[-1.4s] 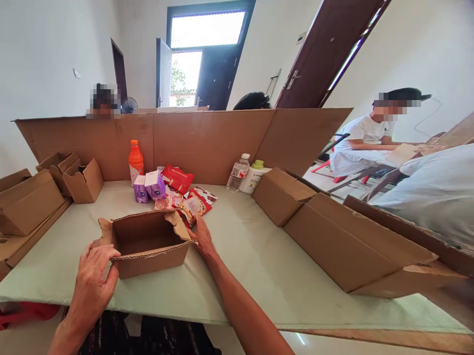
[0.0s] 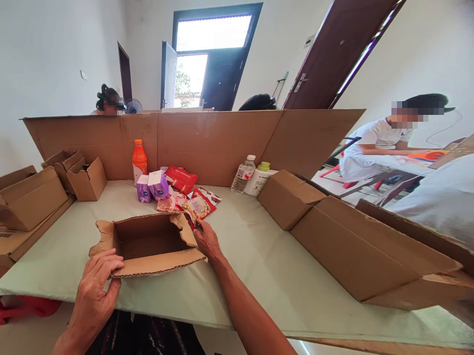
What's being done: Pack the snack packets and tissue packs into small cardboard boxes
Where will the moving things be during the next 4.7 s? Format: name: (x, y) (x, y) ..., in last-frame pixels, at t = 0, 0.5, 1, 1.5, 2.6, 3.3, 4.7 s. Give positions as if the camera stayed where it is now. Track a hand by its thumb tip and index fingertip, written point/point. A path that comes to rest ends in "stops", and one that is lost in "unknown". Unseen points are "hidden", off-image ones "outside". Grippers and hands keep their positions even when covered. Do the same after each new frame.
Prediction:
small cardboard box: (148, 244) (151, 237) (155, 238) (155, 232) (159, 254) (159, 245) (160, 239)
purple tissue pack: (158, 184) (158, 184) (159, 187) (174, 172) (129, 232) (137, 232) (134, 220)
red and gold snack packet: (197, 209) (187, 202) stops
left hand: (113, 270)/(124, 267) (118, 249)/(127, 246) (119, 251)/(131, 244) (122, 242)/(131, 240) (106, 251)/(117, 250) (110, 254)/(122, 249) (118, 256)/(112, 236)
right hand: (195, 230)/(192, 220) (192, 208)/(190, 202) (157, 194)/(152, 177) (177, 179)/(177, 156) (145, 235)/(117, 230) (142, 240)/(138, 224) (145, 184)/(149, 179)

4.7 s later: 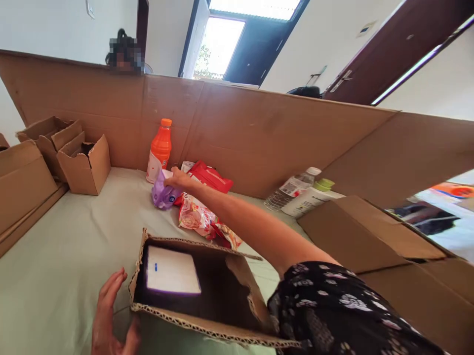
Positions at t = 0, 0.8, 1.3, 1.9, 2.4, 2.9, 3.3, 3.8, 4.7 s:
small cardboard box: (201, 294) (196, 294) (202, 287) (204, 298) (193, 284) (198, 282) (197, 281) (200, 279) (193, 280)
purple tissue pack: (165, 190) (237, 265) (294, 282) (269, 294) (218, 283) (218, 281) (218, 280) (239, 287) (239, 287)
left hand: (127, 309)/(120, 277) (149, 304)/(170, 294) (148, 306)/(172, 306) (149, 308)/(176, 309) (146, 309)/(170, 314) (146, 309)/(171, 315) (149, 302)/(174, 303) (152, 301)/(173, 298) (154, 289)/(153, 256)
right hand: (163, 182)/(168, 174) (269, 282)/(247, 214) (321, 294)/(251, 244) (289, 289)/(233, 256) (240, 295)/(204, 260) unknown

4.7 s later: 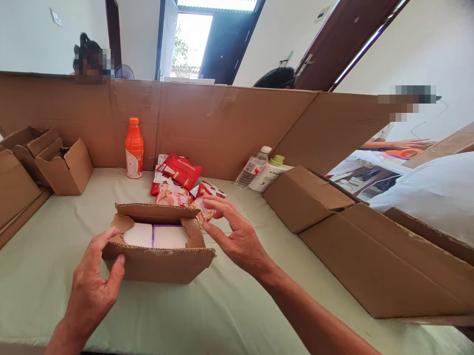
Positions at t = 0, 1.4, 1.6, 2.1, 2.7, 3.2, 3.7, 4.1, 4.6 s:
small cardboard box: (156, 248) (178, 272) (248, 292) (277, 197) (267, 196) stops
small cardboard box: (65, 168) (65, 168) (65, 168) (65, 168) (65, 168) (65, 168) (72, 175) (86, 176) (115, 241)
right hand: (203, 223)/(197, 206) (231, 321)/(210, 267) (301, 331)/(281, 284) (291, 202)/(302, 196) (284, 199)/(306, 191) (176, 283)/(167, 270) (120, 275)/(112, 256) (125, 257)/(119, 251) (162, 222)/(156, 224)

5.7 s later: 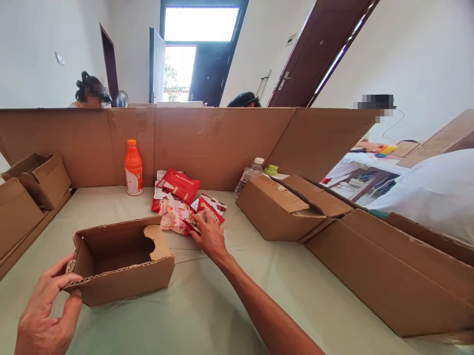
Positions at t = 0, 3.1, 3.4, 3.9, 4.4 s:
red and gold snack packet: (204, 217) (192, 257) (200, 260) (228, 315) (216, 296)
left hand: (74, 285)/(79, 278) (102, 329)/(113, 320) (156, 347)/(171, 337) (227, 319)/(200, 273) (237, 319)/(213, 286)
right hand: (193, 230)/(191, 218) (196, 249)/(198, 247) (212, 252)/(213, 252) (247, 304)/(250, 306) (246, 308)/(226, 282)

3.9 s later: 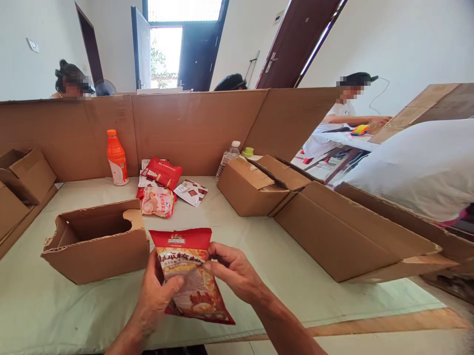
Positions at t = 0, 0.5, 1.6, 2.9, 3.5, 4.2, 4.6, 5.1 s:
small cardboard box: (100, 243) (100, 243) (100, 243) (118, 249) (122, 243) (123, 241) (121, 244) (119, 247)
red and gold snack packet: (189, 276) (181, 263) (207, 247) (104, 249) (125, 249) stops
white and brown snack packet: (190, 191) (190, 191) (190, 191) (190, 191) (190, 191) (193, 189) (191, 196) (186, 223)
left hand: (184, 278)/(171, 247) (191, 277)/(180, 256) (121, 278)/(127, 263) (81, 271)/(95, 267) (86, 272)/(96, 266) (87, 268)/(96, 262) (85, 272)/(95, 267) (84, 279)/(94, 272)
right hand: (202, 265)/(206, 267) (200, 268)/(191, 251) (207, 240)/(208, 234) (113, 264)/(116, 258) (160, 200)/(156, 202) (189, 199)/(190, 195) (198, 206)/(193, 204) (191, 243)/(187, 245)

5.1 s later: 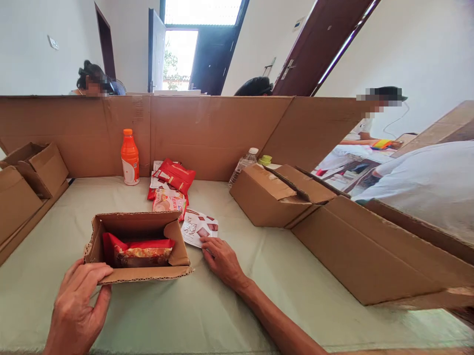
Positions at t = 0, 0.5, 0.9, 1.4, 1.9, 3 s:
white and brown snack packet: (199, 228) (195, 230) (196, 234) (212, 261) (232, 263) (129, 232)
left hand: (103, 279)/(113, 272) (104, 279)/(113, 273) (103, 279)/(113, 273) (104, 278)/(113, 270) (106, 275)/(110, 261) (99, 282)/(111, 278)
right hand: (205, 249)/(199, 250) (197, 233)/(196, 218) (196, 231)/(197, 213) (211, 242)/(213, 240) (235, 233)/(234, 227) (155, 226)/(153, 232)

